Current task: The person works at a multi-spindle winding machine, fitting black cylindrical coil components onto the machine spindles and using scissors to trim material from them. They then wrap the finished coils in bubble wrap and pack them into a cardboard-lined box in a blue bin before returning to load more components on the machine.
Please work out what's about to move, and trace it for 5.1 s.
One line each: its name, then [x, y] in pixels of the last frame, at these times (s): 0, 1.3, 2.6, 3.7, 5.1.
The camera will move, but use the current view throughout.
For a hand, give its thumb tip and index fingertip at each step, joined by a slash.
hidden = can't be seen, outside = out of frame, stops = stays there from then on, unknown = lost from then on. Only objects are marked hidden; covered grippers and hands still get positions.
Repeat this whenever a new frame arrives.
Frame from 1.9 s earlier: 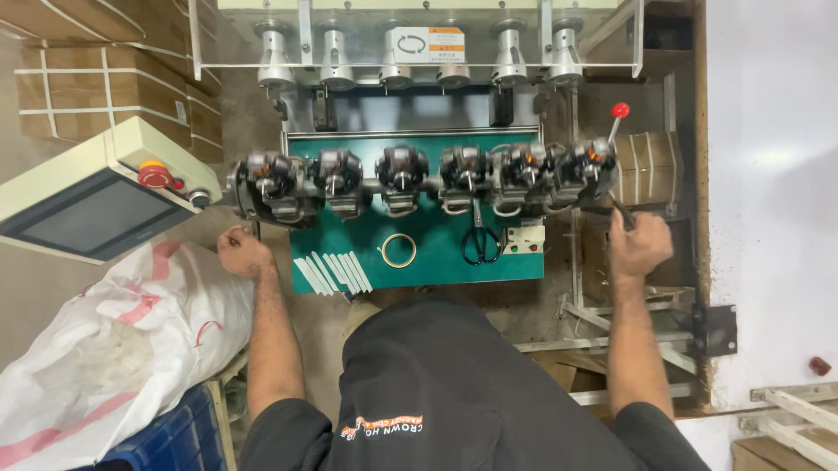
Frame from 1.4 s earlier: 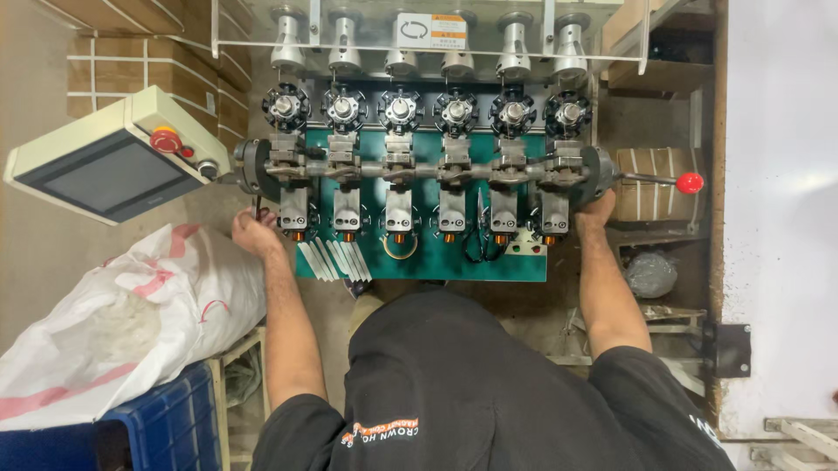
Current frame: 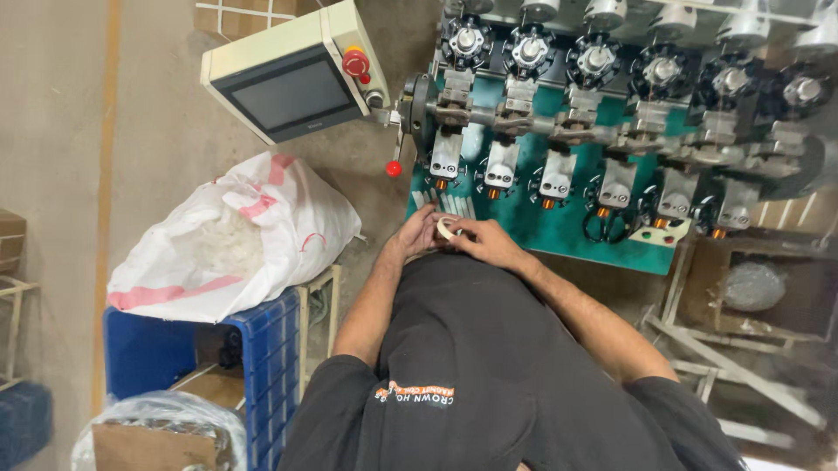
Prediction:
black-handled scissors: [604, 225] [604, 225] [590, 236] [820, 174] outside
masking tape roll: [448, 229] [461, 275] [539, 199] stops
left hand: [441, 193]/[471, 214] [449, 202]/[443, 187] [374, 183]/[362, 174] [706, 196]/[701, 192] [710, 114]/[706, 104]
right hand: [452, 239]/[449, 232] [459, 244]/[457, 246] [569, 237]/[574, 250] [808, 199]/outside [787, 196]/[788, 178]

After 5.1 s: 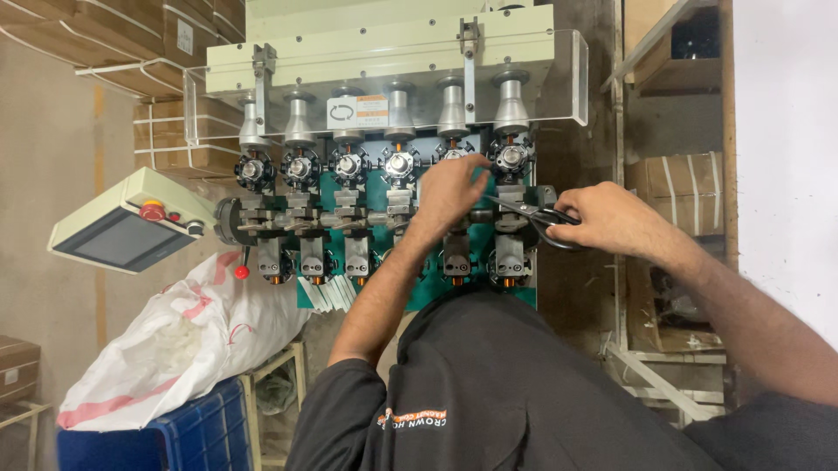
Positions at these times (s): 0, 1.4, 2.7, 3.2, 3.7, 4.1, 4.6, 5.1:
black-handled scissors: [540, 217] [462, 223] [451, 226] [450, 217] [381, 214] [421, 222] [355, 209] [353, 222]
left hand: [485, 176]/[484, 167] [413, 171]/[420, 157] [391, 161]/[392, 159] [370, 179]/[364, 175] [365, 156]/[368, 153] [351, 190]/[355, 183] [317, 180]/[314, 180] [301, 173]/[299, 169]
right hand: [550, 236]/[561, 216] [471, 234]/[482, 215] [461, 241]/[479, 225] [458, 230]/[472, 214] [395, 225]/[410, 208] [432, 233]/[448, 220] [376, 224]/[391, 204] [372, 237]/[390, 223]

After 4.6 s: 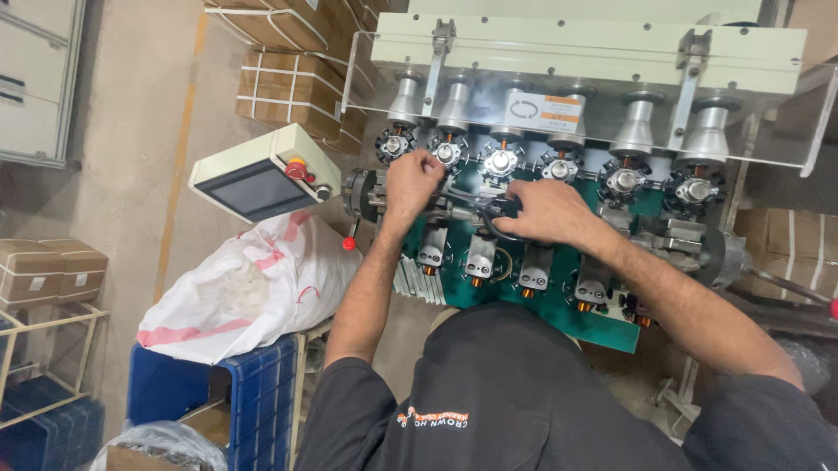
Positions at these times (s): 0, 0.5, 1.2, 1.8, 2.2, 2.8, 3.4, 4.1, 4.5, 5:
black-handled scissors: [487, 207] [482, 219] [445, 206] [422, 213] [461, 259] [564, 307] [553, 295] stops
black stator with copper coil: [429, 260] [429, 260] [429, 260] [429, 260] [429, 260] [429, 260] [429, 260] [335, 276] [379, 310] [375, 332]
left hand: [439, 166]/[435, 165] [423, 155]/[422, 150] [399, 160]/[394, 160] [398, 146]/[398, 142] [390, 169]/[402, 159] [386, 220]/[395, 212] [374, 238]/[372, 229] [395, 199]/[412, 197] [440, 288]/[436, 277] [432, 280]/[438, 277]
right hand: [502, 225]/[517, 207] [497, 238]/[514, 227] [462, 224]/[476, 200] [439, 229]/[456, 220] [472, 264]/[485, 256] [556, 308]/[573, 307] [490, 312]/[500, 311] [432, 218]/[412, 226] [428, 255]/[438, 269] [443, 273]/[441, 266]

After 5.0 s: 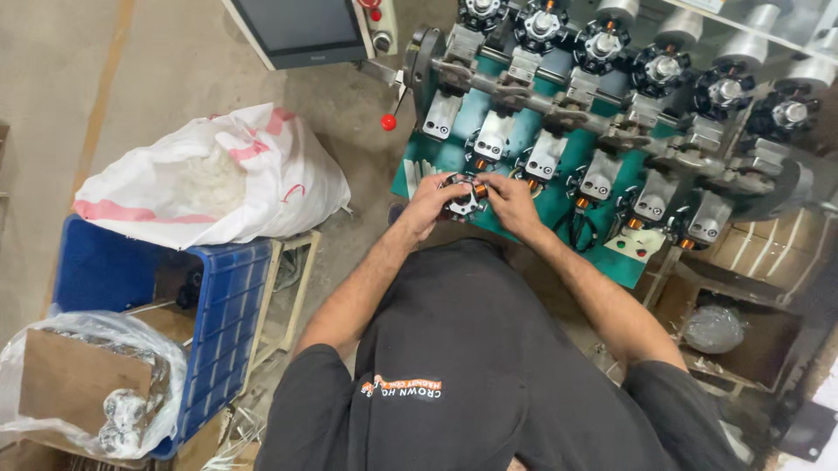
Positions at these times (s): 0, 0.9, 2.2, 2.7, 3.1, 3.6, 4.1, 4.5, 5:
black stator with copper coil: [463, 195] [461, 169] [450, 204] [451, 223] [472, 188] [475, 185] stops
black stator with copper coil: [486, 156] [486, 156] [486, 156] [486, 156] [486, 156] [471, 193] [458, 173] [487, 198] [487, 180]
left hand: [467, 185]/[471, 185] [465, 165]/[466, 157] [453, 202]/[464, 186] [459, 217]/[475, 209] [468, 136]/[481, 154] [491, 188]/[479, 173] [466, 175]/[460, 164] [489, 193]/[484, 179] [488, 179]/[488, 172]
right hand: [478, 181]/[475, 174] [483, 197]/[484, 192] [478, 191]/[487, 195] [462, 216]/[470, 212] [506, 182]/[495, 187] [490, 168]/[474, 181] [494, 209]/[492, 208] [505, 193]/[509, 190] [487, 206]/[490, 200]

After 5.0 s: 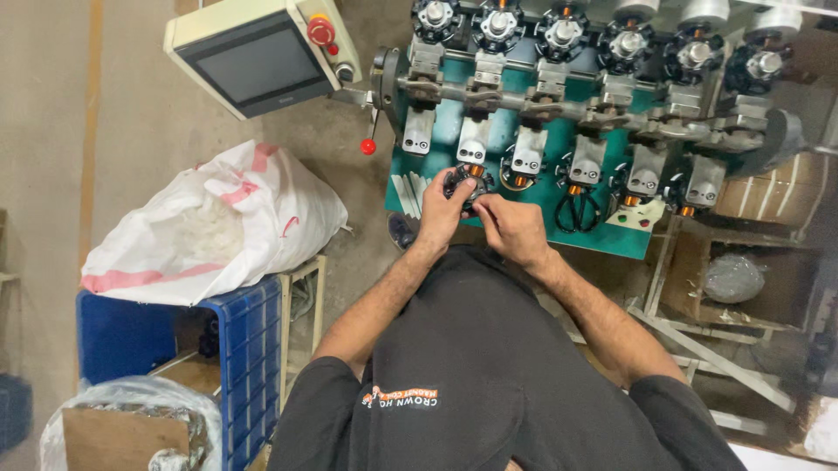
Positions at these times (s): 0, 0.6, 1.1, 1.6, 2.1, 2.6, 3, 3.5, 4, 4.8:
black stator with copper coil: [469, 187] [405, 218] [411, 208] [444, 202] [452, 231] [470, 180] stops
black stator with copper coil: [522, 170] [522, 170] [522, 170] [522, 170] [522, 170] [522, 170] [526, 173] [488, 197] [459, 217] [439, 196]
white tape strip: [427, 194] [448, 209] [443, 206] [465, 193] hidden hidden hidden hidden hidden hidden
left hand: [472, 181]/[471, 173] [415, 219]/[414, 218] [430, 215]/[420, 191] [458, 213]/[453, 169] [467, 219]/[460, 223] [466, 168]/[466, 165] [519, 130]/[533, 129] [499, 208]/[494, 181] [462, 205]/[465, 202] [442, 191]/[443, 189]
right hand: [475, 209]/[478, 204] [447, 217]/[447, 222] [456, 212]/[465, 220] [475, 212]/[476, 190] [460, 218]/[469, 221] [510, 185]/[496, 197] [557, 151]/[522, 162] [497, 178]/[492, 185] [473, 197]/[470, 188] [460, 224]/[461, 219]

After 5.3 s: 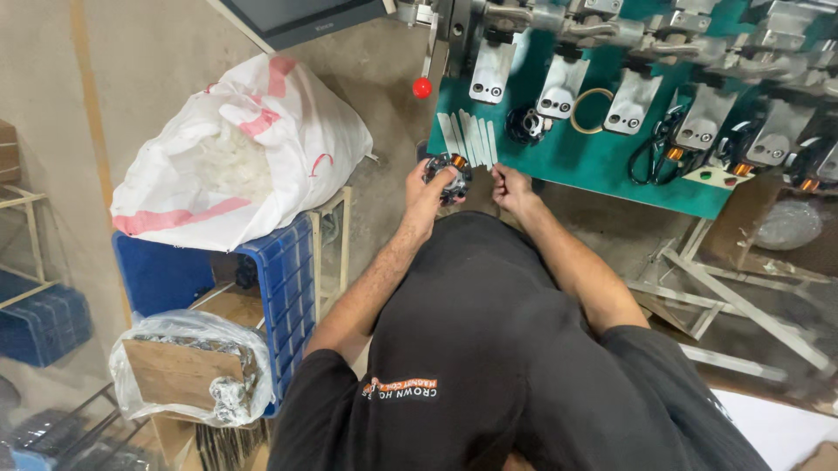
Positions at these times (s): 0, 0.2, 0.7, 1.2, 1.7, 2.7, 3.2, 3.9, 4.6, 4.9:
black stator with copper coil: [526, 127] [526, 127] [526, 127] [526, 127] [537, 124] [708, 437] outside hidden hidden hidden
black stator with copper coil: [530, 123] [530, 123] [530, 123] [530, 123] [537, 118] [714, 439] outside hidden hidden hidden
black stator with copper coil: [448, 177] [459, 184] [502, 185] [529, 193] [540, 112] [720, 440] outside hidden hidden hidden
black stator with copper coil: [685, 140] [685, 140] [685, 140] [685, 140] [685, 140] [692, 156] [681, 146] [722, 152] [592, 159] [578, 168]
white tape strip: [492, 145] [484, 142] [518, 159] hidden hidden hidden hidden hidden hidden hidden
left hand: [453, 169]/[453, 165] [465, 195]/[457, 156] [498, 174]/[514, 153] [526, 206]/[549, 140] [543, 107]/[528, 84] [635, 96]/[643, 100] [628, 71]/[647, 71] [686, 69]/[697, 81] [582, 139]/[580, 132] [567, 155]/[556, 134]
right hand: [488, 149]/[486, 155] [491, 142]/[491, 152] [538, 161]/[538, 165] [544, 205]/[550, 177] [541, 116]/[556, 107] [732, 439]/[707, 431] [770, 456]/[755, 446] [726, 96]/[659, 103] [596, 167]/[593, 165] [589, 149]/[585, 143]

